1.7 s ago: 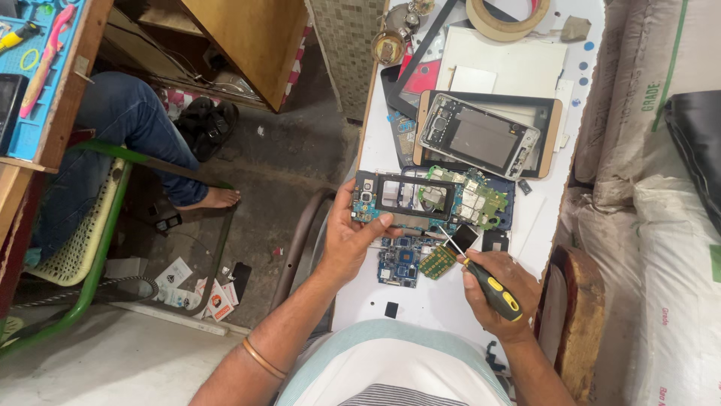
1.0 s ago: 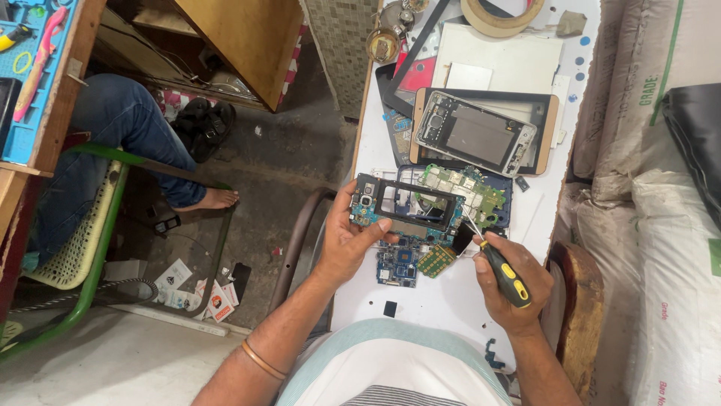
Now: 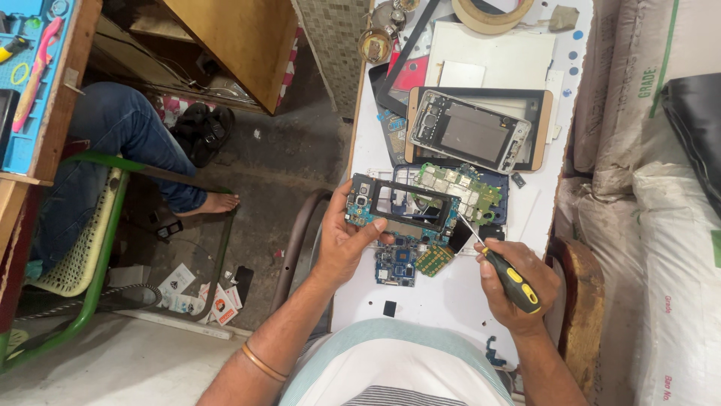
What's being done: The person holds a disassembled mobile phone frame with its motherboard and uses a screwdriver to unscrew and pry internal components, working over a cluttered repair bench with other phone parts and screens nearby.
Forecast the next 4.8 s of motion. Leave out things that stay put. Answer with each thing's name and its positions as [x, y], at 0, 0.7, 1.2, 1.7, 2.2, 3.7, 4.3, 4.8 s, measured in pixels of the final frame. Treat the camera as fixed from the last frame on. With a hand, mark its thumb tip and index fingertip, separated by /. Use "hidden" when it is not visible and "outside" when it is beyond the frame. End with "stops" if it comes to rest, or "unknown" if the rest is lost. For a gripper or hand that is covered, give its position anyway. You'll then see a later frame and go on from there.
black phone frame with teal motherboard: [402, 209] [398, 202] [398, 202] [394, 194] [421, 230] [437, 216] [456, 210] [474, 201]
black and yellow screwdriver: [506, 274] [497, 282] [499, 283] [505, 281] [516, 252] [516, 256] [535, 251] [551, 249]
left hand: [381, 221]/[367, 180] [380, 216]/[363, 181] [379, 214]/[362, 180] [373, 208]/[358, 176] [395, 233]/[390, 188] [403, 222]/[390, 176] [384, 208]/[368, 167] [393, 295]/[391, 236]
right hand: [486, 257]/[492, 238] [476, 266]/[481, 251] [477, 270]/[479, 253] [484, 264]/[486, 247] [499, 256]/[501, 231] [491, 255]/[499, 233] [504, 247]/[521, 233] [517, 244]/[538, 227]

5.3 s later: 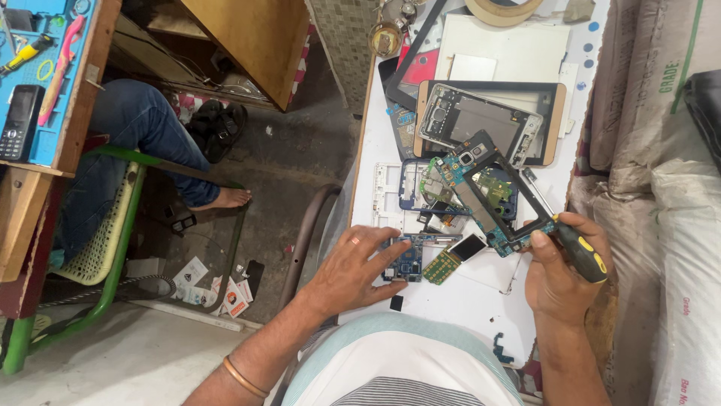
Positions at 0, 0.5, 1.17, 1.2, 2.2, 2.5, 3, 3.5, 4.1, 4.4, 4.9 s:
black phone frame with teal motherboard: [496, 193] [501, 190] [527, 181] [527, 180] [514, 190] [456, 230] [466, 229] stops
black and yellow screwdriver: [572, 244] [580, 245] [600, 244] [601, 244] [595, 246] [546, 250] [557, 241] stops
blue circuit board: [404, 258] [409, 222] [446, 190] [446, 189] [442, 213] stops
green keypad board with small screen: [453, 258] [453, 258] [453, 258] [453, 258] [449, 177] [456, 175] stops
left hand: [403, 286]/[407, 245] [402, 240]/[402, 208] [457, 274]/[439, 247] [460, 280]/[442, 248] [428, 195]/[424, 158] [399, 230]/[405, 200] [413, 245]/[413, 216] [416, 246]/[416, 227] [401, 231]/[418, 229] stops
right hand: [540, 237]/[564, 218] [544, 237]/[568, 222] [563, 235]/[592, 220] [563, 235]/[592, 220] [559, 239]/[586, 223] [512, 258]/[525, 230] [527, 237]/[541, 219] stops

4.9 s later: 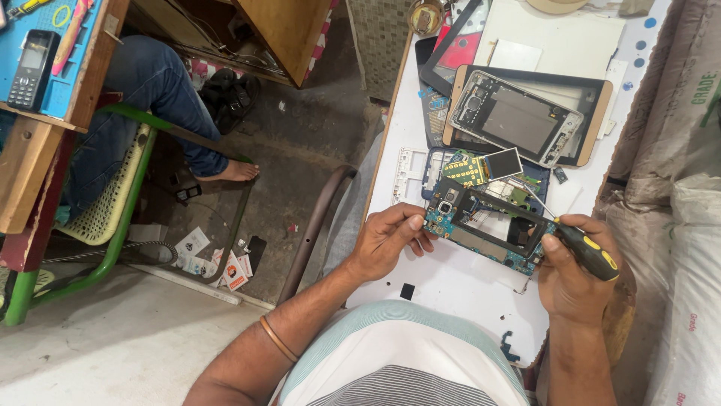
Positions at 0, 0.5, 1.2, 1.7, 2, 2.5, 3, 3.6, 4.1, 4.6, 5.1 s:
black phone frame with teal motherboard: [487, 227] [478, 227] [468, 228] [468, 232] [469, 230] [469, 231] [472, 232] stops
black and yellow screwdriver: [579, 245] [569, 260] [554, 262] [546, 268] [546, 268] [546, 268] [549, 266] stops
left hand: [415, 220]/[432, 224] [410, 213]/[426, 215] [425, 216]/[433, 196] [429, 211]/[439, 205] [428, 214]/[445, 193] [427, 219]/[440, 185] [429, 224]/[441, 185] [420, 210]/[440, 191] stops
right hand: [550, 240]/[565, 224] [535, 256]/[546, 238] [521, 265]/[533, 243] [510, 274]/[520, 251] [509, 271]/[521, 249] [509, 271]/[521, 249] [514, 268]/[525, 248] [510, 267]/[522, 248] [514, 268]/[527, 248] stops

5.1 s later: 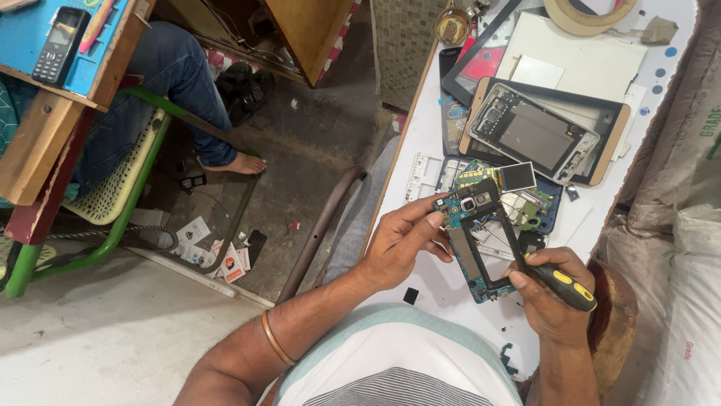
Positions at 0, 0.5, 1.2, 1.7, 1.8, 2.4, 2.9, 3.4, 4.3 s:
black phone frame with teal motherboard: [482, 239] [476, 239] [472, 234] [492, 246] [492, 248] [488, 252] [489, 221] stops
black and yellow screwdriver: [555, 282] [550, 283] [527, 263] [576, 261] [583, 266] [580, 267] [565, 247] [564, 241] [565, 240]
left hand: [433, 219]/[455, 196] [445, 228]/[452, 204] [435, 199]/[444, 201] [448, 226]/[455, 184] [455, 254]/[457, 187] [446, 273]/[457, 203] [464, 260]/[452, 194] [465, 261]/[453, 191] [466, 267]/[453, 195]
right hand: [519, 279]/[531, 260] [513, 281]/[528, 263] [497, 253]/[510, 245] [547, 245]/[554, 237] [555, 249]/[564, 242] [548, 254]/[559, 244] [541, 229]/[552, 210] [543, 222]/[555, 207] [543, 220]/[554, 205]

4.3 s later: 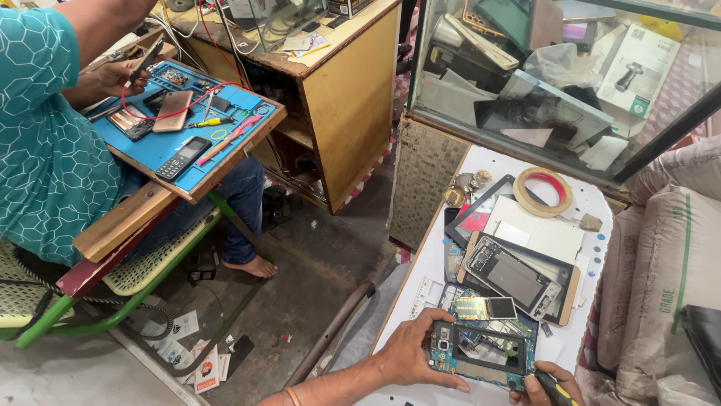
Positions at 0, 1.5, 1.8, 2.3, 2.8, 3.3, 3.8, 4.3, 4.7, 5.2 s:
black phone frame with teal motherboard: [481, 354] [477, 351] [475, 349] [474, 348] [473, 347] [462, 349] stops
black and yellow screwdriver: [551, 387] [546, 394] [546, 391] [547, 394] [548, 402] [541, 402] [545, 398] [545, 397] [543, 404] [543, 404]
left hand: [460, 390]/[449, 320] [456, 383]/[446, 315] [456, 378]/[445, 312] [455, 379]/[444, 312] [456, 381]/[447, 307] [449, 385]/[438, 315] stops
right hand: [529, 362]/[538, 350] [518, 374]/[535, 356] [519, 370]/[535, 353] [521, 374]/[535, 356] [518, 383]/[529, 366] [506, 396]/[522, 375] [512, 393]/[531, 371] [510, 391]/[535, 368] [509, 389]/[535, 373] [508, 384]/[535, 373]

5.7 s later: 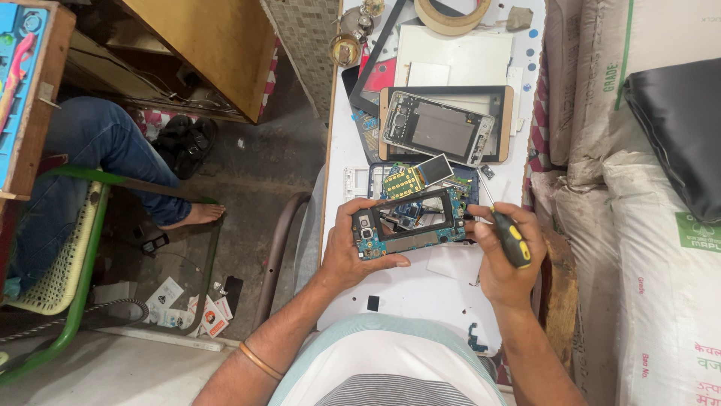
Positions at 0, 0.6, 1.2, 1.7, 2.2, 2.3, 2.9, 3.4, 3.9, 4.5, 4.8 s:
black phone frame with teal motherboard: [409, 223] [410, 227] [411, 228] [418, 239] [420, 244] [422, 246] [397, 216] [398, 214] [402, 211] [421, 226] [425, 224]
black and yellow screwdriver: [506, 232] [500, 235] [502, 237] [503, 234] [502, 233] [505, 235] [531, 262] [499, 261] [508, 263] [496, 257] [503, 253]
left hand: [406, 263]/[375, 203] [404, 268]/[376, 206] [405, 269]/[379, 207] [409, 281]/[388, 216] [411, 285]/[391, 219] [412, 288]/[393, 221] [399, 256]/[358, 200] [402, 251]/[361, 195] [406, 252]/[365, 195] [416, 271]/[389, 203] [415, 263]/[395, 203]
right hand: [480, 229]/[497, 208] [476, 238]/[485, 214] [478, 237]/[485, 215] [472, 235]/[487, 213] [476, 232]/[489, 212] [476, 233]/[490, 212] [507, 255]/[503, 241] [475, 248]/[478, 232] [480, 250]/[483, 235] [473, 248]/[479, 230] [479, 245]/[486, 227]

